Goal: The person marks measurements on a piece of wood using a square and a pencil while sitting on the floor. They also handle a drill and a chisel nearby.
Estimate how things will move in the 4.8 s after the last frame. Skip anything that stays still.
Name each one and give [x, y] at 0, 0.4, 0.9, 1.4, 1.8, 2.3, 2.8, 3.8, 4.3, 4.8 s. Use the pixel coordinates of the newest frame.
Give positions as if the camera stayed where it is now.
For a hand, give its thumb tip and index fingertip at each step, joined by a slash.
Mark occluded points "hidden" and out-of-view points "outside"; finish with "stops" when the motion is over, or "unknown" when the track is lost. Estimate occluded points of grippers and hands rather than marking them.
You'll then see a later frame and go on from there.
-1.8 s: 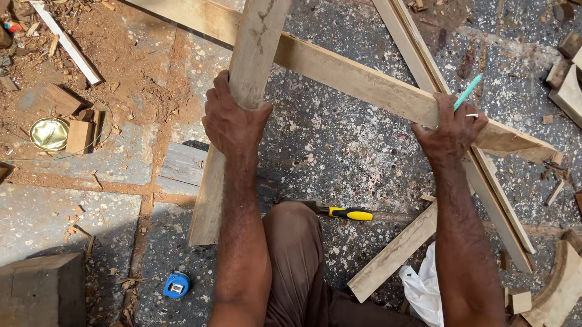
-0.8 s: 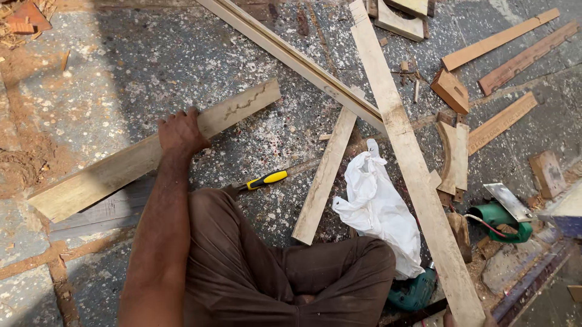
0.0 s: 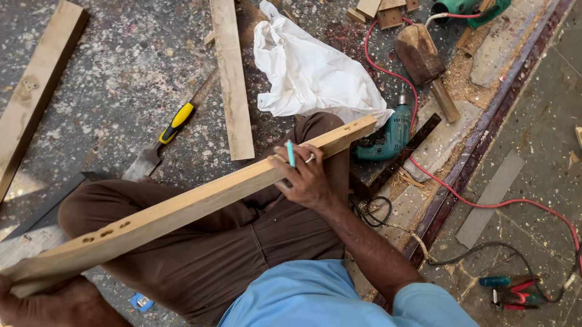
long wooden plank with notched end: [186, 207] [196, 205] [195, 193] [182, 191] [183, 189] [183, 180] [191, 178] [199, 181] [203, 181] [217, 183]
turquoise pencil: [291, 153] [280, 154] [389, 166] [371, 171] [403, 172] [457, 186] [406, 157] [370, 155] [371, 160] [368, 164]
dark metal try square: [393, 168] [393, 168] [393, 168] [411, 153] [425, 183] [428, 191] [377, 160] [342, 163] [345, 156] [348, 158]
right hand: [274, 181]/[271, 157] [277, 191]/[268, 161] [370, 166]/[373, 153] [380, 185]/[374, 180] [399, 197]/[398, 183] [430, 191]/[427, 189] [381, 158]/[381, 154] [342, 155]/[347, 153] [344, 172]/[352, 154] [340, 175]/[350, 155]

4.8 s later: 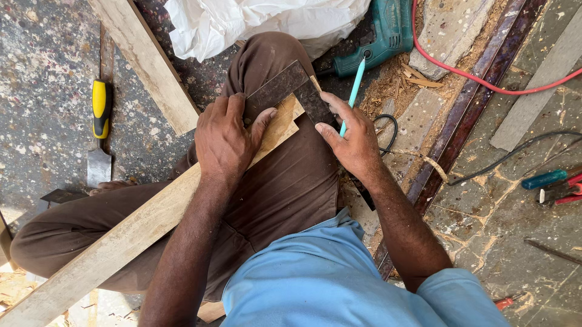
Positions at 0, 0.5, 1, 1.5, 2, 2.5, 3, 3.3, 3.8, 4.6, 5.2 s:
long wooden plank with notched end: [141, 230] [141, 227] [133, 234] [132, 235] [132, 233] [136, 235] [143, 234] [148, 233] [153, 228] [150, 230] [146, 229]
turquoise pencil: [353, 96] [383, 102] [313, 136] [304, 135] [302, 130] [354, 129] [352, 117] [352, 117] [352, 118] [324, 136] [321, 134]
dark metal try square: [314, 107] [318, 108] [311, 105] [312, 105] [311, 102] [317, 105] [326, 100] stops
left hand: [272, 114]/[243, 109] [274, 114]/[242, 112] [270, 112]/[240, 105] [272, 113]/[242, 106] [271, 112]/[242, 104] [263, 113]/[241, 89] [268, 115]/[254, 81] stops
right hand: [317, 127]/[324, 93] [332, 118]/[365, 73] [304, 141]/[306, 123] [295, 136]/[298, 120] [296, 135]/[298, 119] [340, 136]/[343, 119] [336, 129]/[343, 106] [337, 131]/[342, 109] [337, 132]/[342, 110] [315, 142]/[318, 125] [311, 134]/[316, 119]

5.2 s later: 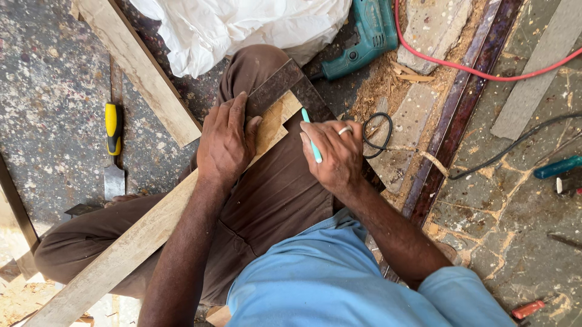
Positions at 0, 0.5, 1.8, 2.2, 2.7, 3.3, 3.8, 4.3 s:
long wooden plank with notched end: [145, 234] [144, 238] [153, 229] [153, 231] [165, 221] [167, 216] [165, 219] [156, 228]
turquoise pencil: [311, 134] [303, 129] [341, 109] [341, 111] [339, 115] [338, 117] [341, 116] [302, 127]
dark metal try square: [311, 100] [309, 100] [305, 93] [303, 101] [302, 104] [302, 104] [303, 105] [298, 100]
left hand: [256, 117]/[240, 91] [255, 117]/[239, 90] [257, 136]/[235, 113] [257, 140]/[232, 96] [267, 137]/[250, 89] stops
right hand: [301, 136]/[305, 121] [295, 129]/[298, 115] [316, 132]/[329, 98] [322, 140]/[329, 104] [321, 143]/[330, 108] [317, 145]/[329, 104] [323, 137]/[336, 101] [293, 132]/[293, 115]

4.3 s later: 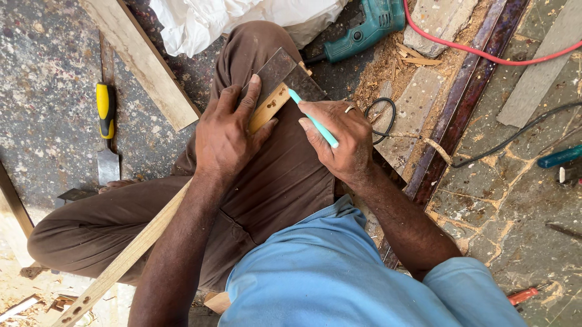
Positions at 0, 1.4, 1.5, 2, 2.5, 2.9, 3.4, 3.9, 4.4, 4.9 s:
long wooden plank with notched end: [162, 221] [176, 211] [178, 210] [179, 208] [176, 208] [171, 212] [167, 213] [164, 216] [151, 220] [122, 220]
turquoise pencil: [312, 117] [353, 93] [353, 94] [354, 95] [361, 90] [320, 110] [310, 113] [352, 103] [352, 86] [357, 96]
dark metal try square: [307, 88] [320, 81] [321, 81] [322, 81] [321, 80] [315, 77] [316, 77] [317, 77] [326, 63] [331, 64]
left hand: [272, 125]/[256, 76] [281, 118]/[266, 62] [281, 119]/[266, 65] [282, 117]/[269, 64] [282, 116]/[268, 64] [280, 116]/[265, 64] [279, 116]/[265, 63] [281, 115]/[265, 63] [272, 135]/[245, 95] [243, 129]/[226, 103]
right hand: [302, 122]/[303, 103] [337, 107]/[345, 79] [335, 106]/[344, 78] [337, 109]/[345, 81] [346, 94]/[353, 70] [309, 112]/[311, 94] [300, 111]/[302, 95] [332, 109]/[338, 91] [330, 101]/[348, 67] [331, 113]/[348, 79]

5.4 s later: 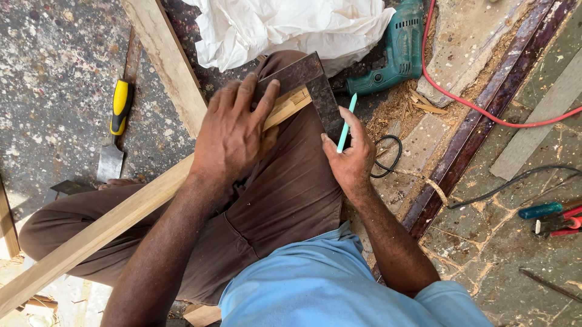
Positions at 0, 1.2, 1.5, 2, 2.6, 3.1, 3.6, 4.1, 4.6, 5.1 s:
long wooden plank with notched end: [141, 204] [137, 200] [141, 200] [144, 202] [143, 202] [146, 199] [144, 200] [148, 201] [157, 196] [159, 196]
turquoise pencil: [346, 123] [336, 89] [335, 89] [330, 126] [318, 133] [312, 126] [313, 124] [350, 111] [354, 108] [355, 108]
left hand: [276, 131]/[274, 76] [271, 129]/[273, 73] [272, 129]/[273, 72] [271, 128]/[274, 73] [270, 130]/[273, 73] [272, 129]/[275, 74] [272, 129]/[275, 74] [277, 127]/[275, 70] [284, 121]/[283, 65] [285, 122]/[282, 66]
right hand: [323, 137]/[344, 108] [310, 114]/[325, 75] [311, 114]/[327, 76] [321, 127]/[322, 110] [308, 128]/[309, 113] [304, 128]/[306, 110] [305, 126]/[306, 107] [327, 129]/[342, 100] [331, 125]/[346, 95] [333, 124]/[347, 95]

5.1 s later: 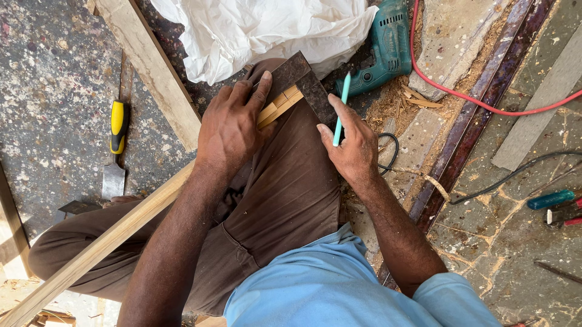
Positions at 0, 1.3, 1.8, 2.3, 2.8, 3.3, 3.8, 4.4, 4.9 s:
long wooden plank with notched end: [150, 207] [145, 211] [146, 212] [144, 213] [144, 213] [138, 215] [120, 227] [119, 257] [84, 296]
turquoise pencil: [342, 109] [314, 122] [321, 129] [322, 126] [338, 130] [326, 135] [357, 99] [340, 95] [309, 107]
dark metal try square: [316, 95] [313, 90] [314, 92] [314, 90] [313, 91] [314, 96] [327, 84] [319, 67] [288, 98]
left hand: [273, 127]/[265, 72] [272, 124]/[265, 72] [273, 124]/[264, 73] [272, 126]/[264, 72] [272, 125]/[264, 73] [272, 123]/[264, 73] [268, 118]/[235, 61] [277, 158]/[258, 130] outside/[73, 319]
right hand: [322, 127]/[333, 96] [305, 124]/[305, 106] [313, 128]/[311, 113] [313, 127]/[312, 112] [331, 129]/[329, 115] [317, 127]/[318, 115] [332, 118]/[351, 86] [318, 112]/[328, 78] [301, 129]/[300, 99]

